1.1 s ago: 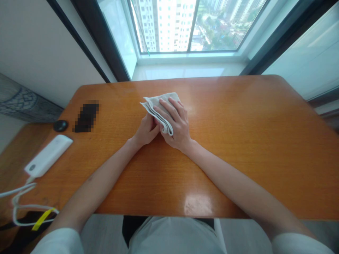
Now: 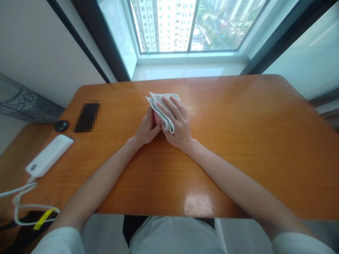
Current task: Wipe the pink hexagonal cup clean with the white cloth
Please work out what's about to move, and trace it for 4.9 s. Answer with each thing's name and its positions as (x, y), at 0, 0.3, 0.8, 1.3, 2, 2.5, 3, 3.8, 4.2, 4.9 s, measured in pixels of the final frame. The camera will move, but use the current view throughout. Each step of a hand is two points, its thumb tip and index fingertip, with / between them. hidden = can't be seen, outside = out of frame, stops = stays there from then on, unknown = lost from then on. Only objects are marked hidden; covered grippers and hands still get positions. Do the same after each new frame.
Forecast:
pink hexagonal cup: (159, 117) (161, 115) (159, 117) (166, 113) (160, 116) (164, 114) (165, 113) (165, 113) (164, 116) (159, 116)
white cloth: (164, 109) (170, 106) (166, 109) (180, 100) (167, 107) (176, 103) (178, 101) (181, 100) (178, 102) (165, 108)
left hand: (164, 122)/(160, 104) (165, 122)/(160, 103) (166, 122)/(161, 105) (166, 122)/(161, 103) (165, 122)/(161, 104) (166, 122)/(160, 103) (166, 121)/(160, 102) (168, 120)/(160, 106) (169, 123)/(164, 106) (167, 124)/(161, 111)
right hand: (162, 122)/(157, 103) (168, 115)/(165, 99) (164, 121)/(158, 103) (178, 107)/(171, 96) (165, 119)/(160, 101) (172, 113)/(171, 94) (176, 105)/(170, 99) (178, 107)/(171, 99) (177, 109)/(174, 94) (163, 120)/(159, 102)

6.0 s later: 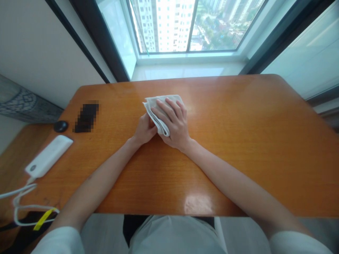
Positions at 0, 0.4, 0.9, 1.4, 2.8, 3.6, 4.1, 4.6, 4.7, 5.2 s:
white cloth: (162, 113) (160, 117) (168, 106) (178, 102) (160, 117) (167, 112) (165, 110) (162, 111) (164, 108) (180, 101)
left hand: (165, 124)/(160, 115) (164, 122)/(163, 113) (166, 122)/(160, 109) (165, 122)/(159, 105) (163, 122)/(162, 115) (169, 127)/(163, 117) (167, 125)/(161, 113) unknown
right hand: (157, 127)/(151, 109) (153, 132)/(144, 114) (164, 116)/(160, 101) (174, 110)/(170, 95) (153, 133)/(143, 118) (158, 125)/(153, 110) (164, 120)/(159, 105) (159, 124)/(153, 110) (163, 118)/(157, 105) (177, 108)/(167, 99)

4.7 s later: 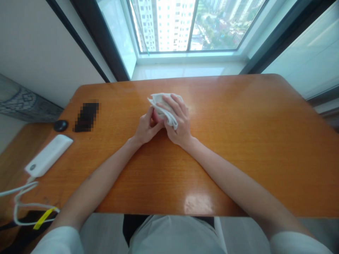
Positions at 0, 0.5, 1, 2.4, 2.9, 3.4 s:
pink hexagonal cup: (158, 116) (164, 113) (161, 114) hidden (157, 115) (163, 113)
white cloth: (165, 108) (180, 100) (172, 106) (159, 115) (163, 107) (177, 101)
right hand: (164, 118)/(157, 105) (177, 107)/(168, 98) (167, 115)/(163, 99) (154, 129)/(146, 113) (162, 119)/(156, 104) (169, 112)/(166, 95)

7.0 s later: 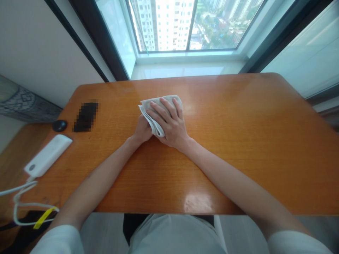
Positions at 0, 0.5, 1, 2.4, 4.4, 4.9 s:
white cloth: (160, 114) (161, 111) (173, 101) (163, 107) (159, 111) (171, 102)
left hand: (162, 119)/(160, 118) (162, 120)/(156, 118) (166, 117)/(159, 105) unknown
right hand: (152, 129)/(143, 110) (154, 124)/(147, 106) (173, 106)/(166, 98) (158, 120)/(154, 101) (153, 124)/(146, 106) (167, 111)/(164, 93)

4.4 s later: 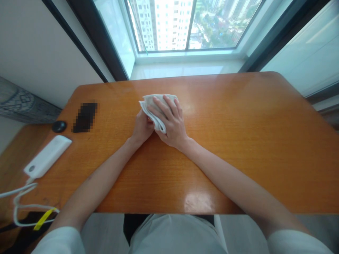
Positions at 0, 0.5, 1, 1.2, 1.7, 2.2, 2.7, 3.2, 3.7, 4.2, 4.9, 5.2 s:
pink hexagonal cup: hidden (158, 111) (155, 113) (154, 115) (158, 112) (158, 112) (156, 112) (159, 116) (156, 119) (156, 117) (159, 114) (158, 114)
white cloth: (158, 111) (170, 102) (164, 106) (161, 108) (171, 102) (171, 104) (168, 104) (170, 110) (162, 115) (163, 112) (168, 107) (164, 110)
left hand: (162, 117)/(157, 112) (165, 119)/(156, 106) (165, 119)/(156, 107) (164, 118)/(155, 111) (165, 120)/(156, 106) (164, 120)/(156, 107) (162, 120)/(156, 106) (165, 125)/(159, 109) (164, 121)/(158, 111) (166, 121)/(159, 107) (165, 124)/(159, 104) (164, 122)/(160, 106)
right hand: (152, 124)/(146, 107) (166, 111)/(163, 93) (159, 117)/(157, 97) (158, 119)/(152, 100) (168, 110)/(165, 92) (166, 112)/(164, 93) (167, 110)/(169, 87) (165, 114)/(162, 94) (158, 125)/(151, 105) (160, 121)/(153, 103) (165, 116)/(161, 97) (160, 120)/(154, 100)

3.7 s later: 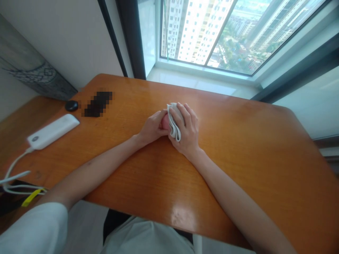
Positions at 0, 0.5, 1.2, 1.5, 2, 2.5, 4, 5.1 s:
pink hexagonal cup: (166, 123) (167, 121) (171, 119) (169, 119) (169, 121) hidden (176, 118) (178, 117)
white cloth: (175, 121) (176, 119) (183, 115) (178, 117) (178, 118) (178, 122) (191, 116) (195, 117)
left hand: (174, 127)/(171, 116) (176, 128)/(173, 113) (174, 130)/(173, 110) (173, 128)/(174, 112) (174, 129)/(173, 113) (173, 130)/(173, 115) (173, 130)/(173, 112) (173, 129)/(173, 112)
right hand: (169, 129)/(169, 109) (171, 126)/(171, 107) (177, 122)/(179, 104) (172, 125)/(172, 106) (173, 125)/(172, 106) (168, 129)/(165, 111) (186, 119)/(186, 100) (196, 109)/(187, 109)

